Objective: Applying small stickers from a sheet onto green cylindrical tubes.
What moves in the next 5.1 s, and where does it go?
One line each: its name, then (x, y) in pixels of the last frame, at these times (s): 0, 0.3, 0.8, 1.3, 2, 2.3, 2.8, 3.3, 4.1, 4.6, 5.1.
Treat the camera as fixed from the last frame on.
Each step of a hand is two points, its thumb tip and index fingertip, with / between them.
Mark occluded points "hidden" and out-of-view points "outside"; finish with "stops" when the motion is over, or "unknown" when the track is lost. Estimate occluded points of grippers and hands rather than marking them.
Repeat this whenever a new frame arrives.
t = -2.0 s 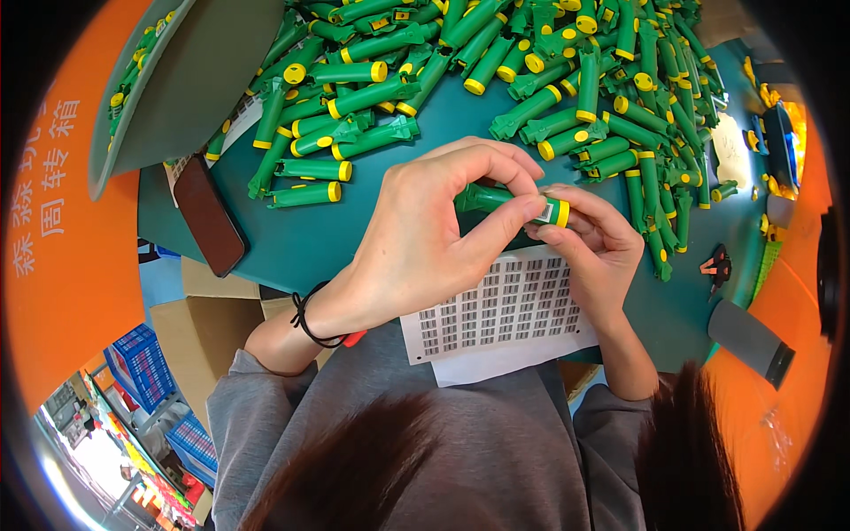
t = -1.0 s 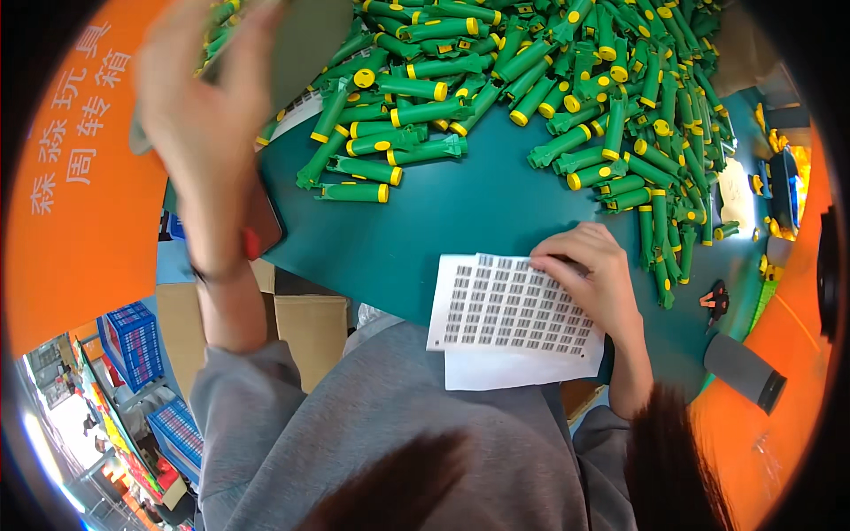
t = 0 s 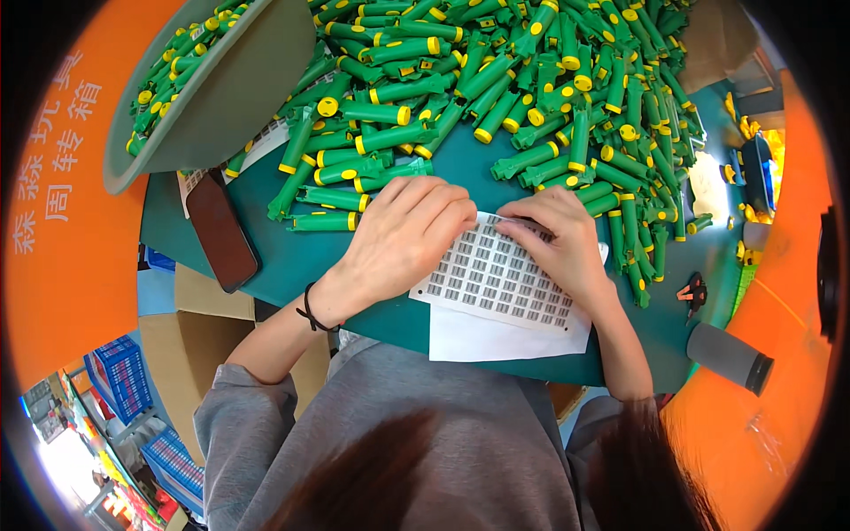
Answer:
barcode sticker sheet: (499, 275) (508, 332) (508, 332) (508, 332) (508, 332) (508, 332) (508, 332) (508, 332) (497, 302) (499, 267) (486, 314)
blank white paper sheet: (502, 341) (502, 341) (502, 341) (502, 341) (502, 341) (502, 341) (502, 341) (502, 341) (502, 341) (476, 327) (492, 367)
green tube with yellow cap: (547, 171) (547, 171) (553, 170) (550, 174) (530, 256) (527, 258) (524, 264) (526, 257) hidden hidden hidden
green tube with yellow cap: (526, 161) (526, 161) (526, 161) (526, 161) (526, 161) (526, 161) (526, 161) (526, 161) (526, 161) (526, 161) (532, 177)
small barcode sticker: (483, 219) (472, 193) (496, 196) (522, 188) (551, 261) (550, 259) (538, 264) (535, 253) hidden hidden hidden
left hand: (456, 227)/(464, 212) (453, 201)/(447, 188) (486, 198)/(472, 146) (501, 211)/(495, 183) (527, 261)/(526, 247) (527, 258)/(523, 245) (529, 252)/(522, 240) (540, 247)/(525, 264) (464, 264)/(479, 246) (468, 229)/(471, 215) (493, 215)/(488, 201)
right hand: (508, 229)/(511, 213) (549, 191)/(550, 158) (575, 179)/(579, 138) (579, 187)/(573, 164) (547, 277)/(565, 230) (544, 278)/(561, 230) (541, 282)/(558, 232) (538, 279)/(558, 227) (512, 262)/(512, 246) (512, 216)/(516, 200) (557, 203)/(564, 170)

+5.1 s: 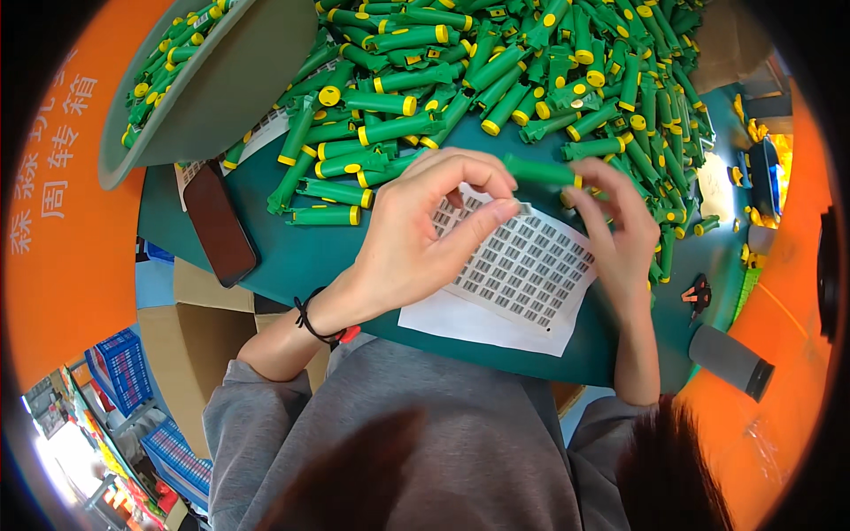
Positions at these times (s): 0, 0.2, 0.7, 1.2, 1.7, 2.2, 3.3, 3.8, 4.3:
barcode sticker sheet: (515, 263) (515, 263) (515, 263) (515, 263) (481, 314) (493, 303) (505, 295) stops
blank white paper sheet: (478, 323) (478, 323) (478, 323) (478, 323) (478, 323) (478, 323) (491, 362) stops
green tube with yellow cap: (542, 173) (536, 221) (534, 240) (536, 240) (391, 41) hidden hidden hidden hidden
green tube with yellow cap: (587, 189) (587, 189) (587, 189) (587, 189) (587, 189) (587, 189) (587, 189) (575, 218) (536, 239)
small barcode sticker: (523, 207) (559, 241) (557, 248) (555, 240) hidden hidden hidden hidden hidden
small barcode sticker: hidden hidden hidden hidden hidden hidden hidden (502, 233) (543, 253)
left hand: (502, 212)/(497, 198) (538, 238)/(537, 221) (533, 243)/(532, 229) (550, 239)/(535, 237) (372, 62)/(383, 71) (471, 271)/(483, 247) (481, 263)/(484, 253) (485, 235)/(482, 226) (524, 249)/(520, 235)
right hand: (566, 200)/(574, 166) (560, 252)/(573, 212) (558, 265)/(570, 225) (561, 265)/(573, 224) (532, 273)/(541, 230) (525, 248)/(526, 240) (533, 239)/(531, 223) (596, 225)/(599, 189) (543, 262)/(557, 223)

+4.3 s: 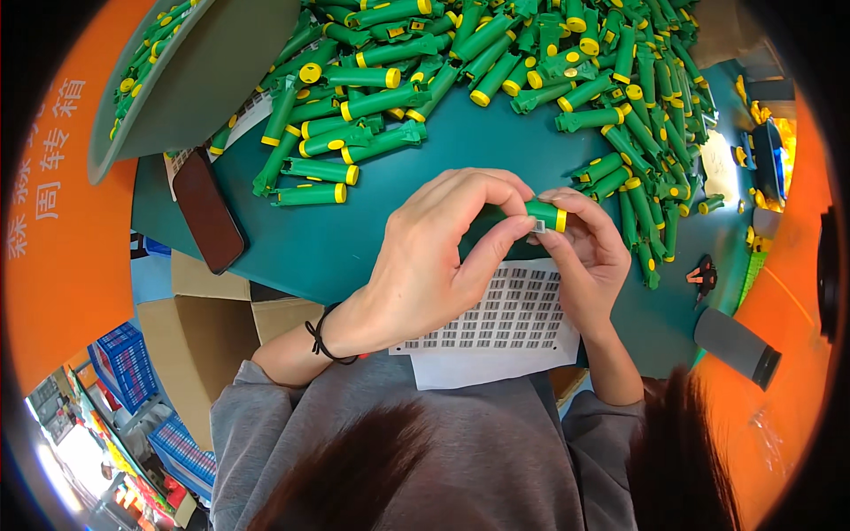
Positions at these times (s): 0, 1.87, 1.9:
barcode sticker sheet: (489, 308) (503, 280) (508, 282)
blank white paper sheet: (491, 368) (468, 340) (473, 342)
left hand: (517, 222)/(513, 207) (493, 241)/(505, 208) (495, 244)/(509, 211)
right hand: (540, 238)/(553, 196) (553, 231)/(546, 227) (555, 231)/(547, 226)

